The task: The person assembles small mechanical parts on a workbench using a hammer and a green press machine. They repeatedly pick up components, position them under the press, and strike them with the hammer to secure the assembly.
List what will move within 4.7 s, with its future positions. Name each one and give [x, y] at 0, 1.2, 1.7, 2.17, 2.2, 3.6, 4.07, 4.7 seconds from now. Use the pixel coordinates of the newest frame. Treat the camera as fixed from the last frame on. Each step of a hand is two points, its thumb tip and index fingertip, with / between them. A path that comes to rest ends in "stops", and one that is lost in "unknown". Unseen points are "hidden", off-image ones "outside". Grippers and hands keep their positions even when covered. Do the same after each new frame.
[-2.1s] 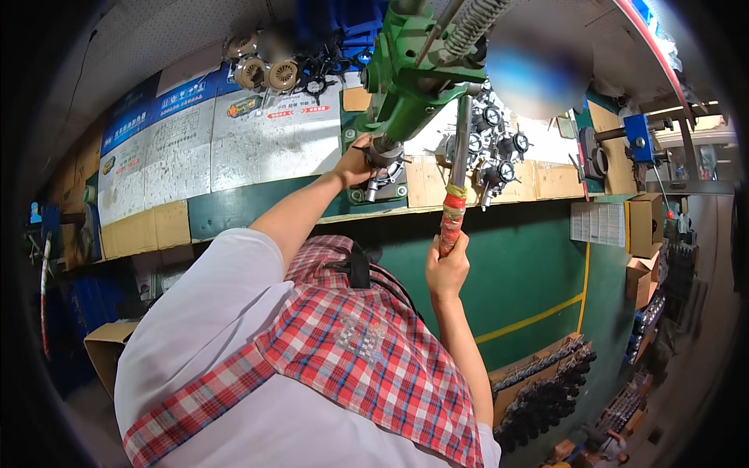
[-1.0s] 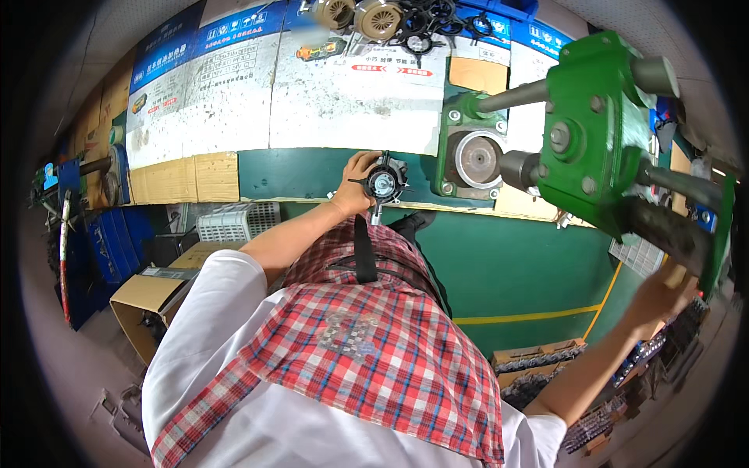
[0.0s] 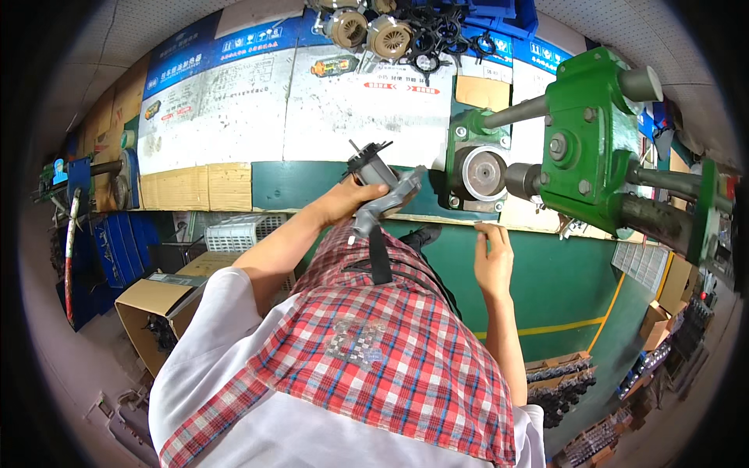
metal blower assembly with black ring: [382, 185] [557, 287] [603, 315] [622, 306] [628, 310] [660, 273] [640, 214] [627, 209]
left hand: [388, 189]/[393, 179] [505, 263]/[524, 230] [551, 265]/[578, 261] [601, 256]/[596, 273] [607, 259]/[603, 276] [639, 252]/[641, 274] [621, 216]/[619, 197] [607, 212]/[609, 190]
right hand: [482, 236]/[479, 228] [550, 268]/[575, 246] [546, 311]/[593, 280] [606, 334]/[608, 308] [605, 335]/[607, 311] [652, 269]/[643, 269] [626, 259]/[624, 257] [636, 239]/[636, 241]

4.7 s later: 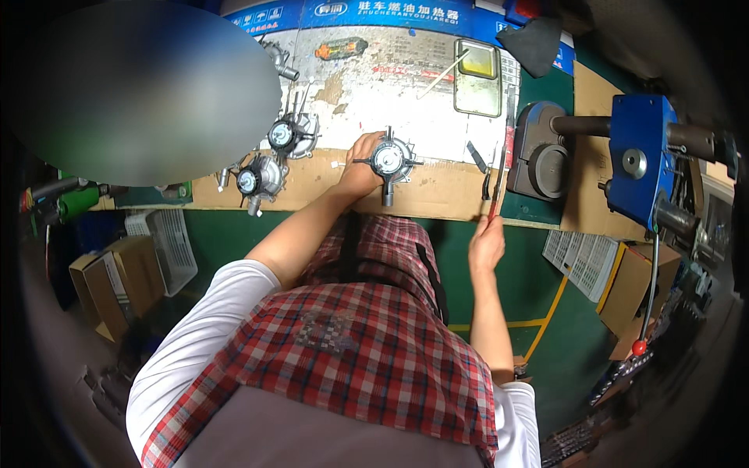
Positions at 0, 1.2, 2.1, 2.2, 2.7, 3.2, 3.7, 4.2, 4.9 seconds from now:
metal blower assembly with black ring: [390, 160] [391, 158] [359, 195] [355, 193] [369, 151] [342, 99] [342, 99] [342, 99] hidden
red-handled file: [496, 193] [366, 173] [501, 186] [492, 185] [483, 192] [442, 188] [276, 228] [207, 133] hidden
metal blower housing with motor: [101, 130] [101, 130] [101, 130] [101, 130] [101, 130] [101, 130] [101, 130] [101, 130] [113, 100]
left hand: [393, 173]/[384, 137] [391, 169]/[384, 135] [365, 193]/[393, 180] [357, 195]/[390, 177] [378, 158]/[373, 142] [362, 164]/[342, 140] [241, 276]/[236, 268] [213, 313]/[209, 311] [134, 279]/[131, 276]
right hand: [479, 214]/[484, 218] [384, 209]/[394, 207] [478, 211]/[474, 216] [474, 208]/[470, 215] [471, 215]/[468, 220] [447, 219]/[451, 220] [302, 238]/[316, 241] [209, 161]/[215, 152] [141, 84]/[147, 72]

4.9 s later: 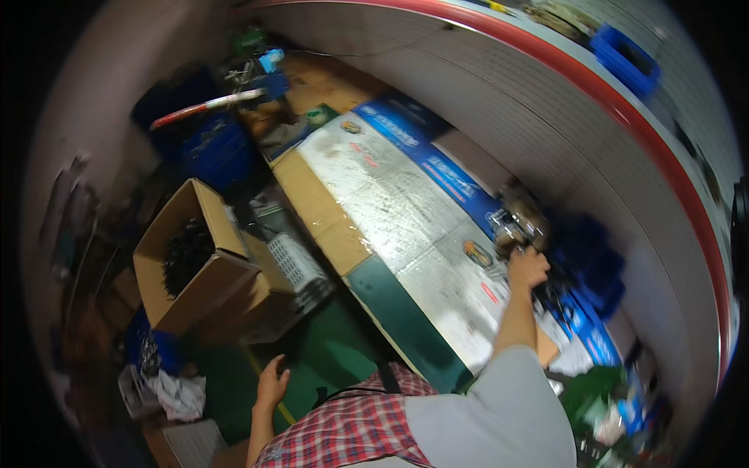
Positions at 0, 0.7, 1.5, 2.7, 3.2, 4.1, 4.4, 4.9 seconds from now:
metal blower housing with motor: [513, 240] [451, 261] [431, 290] stops
metal blower housing with motor: hidden [524, 207] [524, 203] [408, 167] [378, 188] stops
metal blower housing with motor: hidden [510, 191] [510, 191] [467, 201] [423, 240] stops
metal blower housing with motor: [503, 229] [503, 229] [503, 229] [503, 229] [497, 234] [432, 203] stops
metal blower housing with motor: hidden [534, 225] [534, 225] [534, 225] [534, 225] [535, 238] [509, 243] [435, 305]
left hand: [288, 371]/[281, 356] [348, 274]/[358, 262] [426, 212]/[435, 203] [405, 188]/[406, 180] [350, 220]/[366, 212] [354, 224]/[369, 215] [386, 233]/[402, 221] [407, 284]/[438, 249]
right hand: [516, 251]/[530, 253] [455, 279]/[460, 266] [515, 219]/[529, 205] [468, 218]/[476, 222] [493, 234]/[513, 225] [535, 239]/[551, 228] [520, 246]/[532, 244] [448, 291]/[447, 291]

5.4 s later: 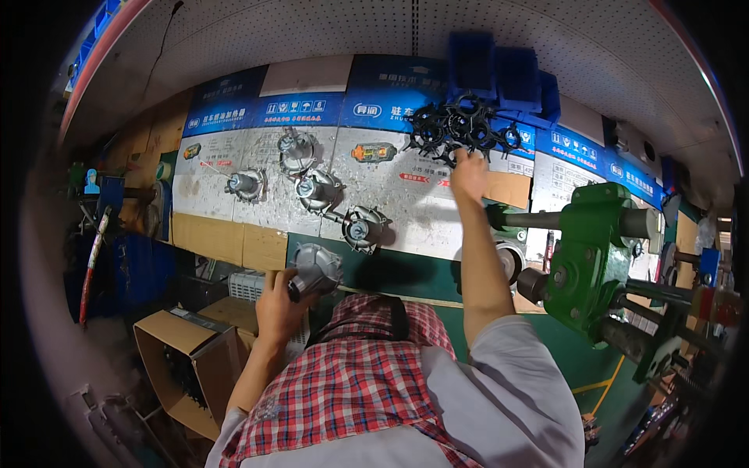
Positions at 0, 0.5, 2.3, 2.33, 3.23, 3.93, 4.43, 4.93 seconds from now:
press lever with red taped handle: [710, 305] [710, 305] [710, 305] [710, 305] [710, 305] [710, 305] [626, 359] [579, 377]
metal blower housing with motor: [314, 269] [373, 285] [412, 276] [412, 276] [410, 277] [435, 271] [505, 257] [499, 262]
black plastic ring with prongs: [467, 150] [452, 155] [407, 283] [407, 283] [406, 284] [434, 266] [506, 248] [500, 253]
left hand: [310, 296]/[294, 273] [375, 302]/[367, 281] [401, 291]/[415, 263] [402, 290]/[415, 263] [403, 290]/[411, 262] [431, 282]/[436, 251] [502, 264]/[509, 238] [498, 267]/[504, 242]
right hand: [451, 163]/[447, 159] [450, 164]/[448, 159] [403, 294]/[410, 262] [402, 294]/[410, 264] [400, 294]/[407, 270] [487, 309]/[503, 291] unknown

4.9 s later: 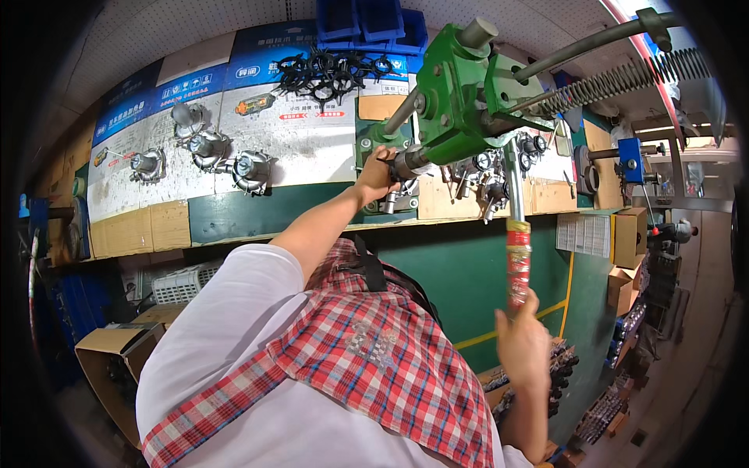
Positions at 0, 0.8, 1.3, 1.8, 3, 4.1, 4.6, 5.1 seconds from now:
press lever with red taped handle: [517, 257] [473, 230] [614, 145] hidden [602, 66] stops
metal blower housing with motor: [252, 171] [252, 171] [252, 171] [252, 171] [252, 171] [254, 173] [289, 200] [303, 213]
metal blower housing with motor: [396, 179] [395, 178] [393, 172] [315, 221] [448, 225] [485, 159] hidden hidden
black plastic ring with prongs: [394, 171] [393, 170] [391, 164] [314, 221] [445, 218] hidden hidden hidden
left hand: [397, 186]/[397, 161] [396, 183]/[400, 157] [398, 183]/[401, 160] [308, 236]/[310, 204] [309, 226]/[309, 205] [258, 179]/[256, 161] [294, 201]/[282, 186] [291, 227]/[292, 204]
right hand: [511, 312]/[535, 291] [451, 253]/[469, 245] [680, 193]/[692, 177] unknown

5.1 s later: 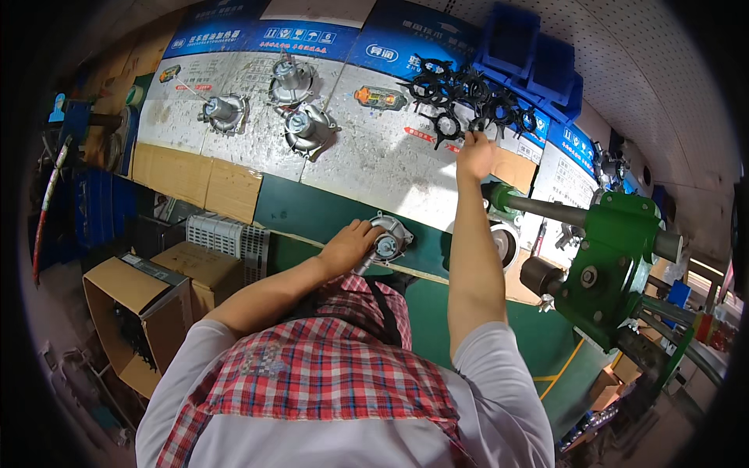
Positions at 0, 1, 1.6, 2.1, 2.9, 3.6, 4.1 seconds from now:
metal blower housing with motor: [386, 239] [387, 229] [385, 232] [382, 234] [379, 235] [406, 229] [486, 232]
black plastic ring with prongs: [480, 126] [389, 243] [386, 239] [379, 243] [377, 243] [411, 231] [495, 232]
left hand: [370, 253]/[381, 230] [377, 245]/[390, 221] [371, 246]/[391, 219] [373, 251]/[389, 218] [373, 253]/[386, 222] [405, 247]/[411, 212] [486, 247]/[497, 226]
right hand: [467, 135]/[471, 138] [397, 255]/[414, 235] [395, 244]/[402, 224] [370, 256]/[386, 224] [366, 253]/[382, 226] [478, 285]/[487, 269] unknown

